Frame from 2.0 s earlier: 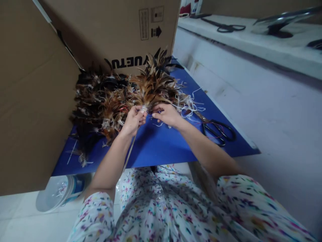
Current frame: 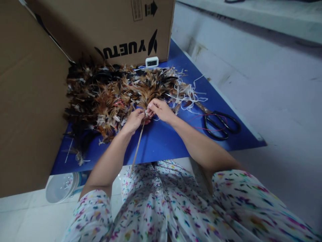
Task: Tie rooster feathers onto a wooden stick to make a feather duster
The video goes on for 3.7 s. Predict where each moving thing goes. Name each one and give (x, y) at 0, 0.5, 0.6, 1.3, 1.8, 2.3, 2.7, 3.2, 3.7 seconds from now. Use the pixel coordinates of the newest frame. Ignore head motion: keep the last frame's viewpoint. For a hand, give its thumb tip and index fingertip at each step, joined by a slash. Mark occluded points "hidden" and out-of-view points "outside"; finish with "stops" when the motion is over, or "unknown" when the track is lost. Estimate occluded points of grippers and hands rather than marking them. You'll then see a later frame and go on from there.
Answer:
left hand: (147, 115)/(147, 114) (146, 118)/(146, 114) (147, 118)/(145, 113) (141, 116)/(146, 113) (144, 119)/(149, 116) (146, 119)/(148, 118) (147, 119)/(148, 117) (147, 115)/(147, 116) (149, 115)/(147, 116)

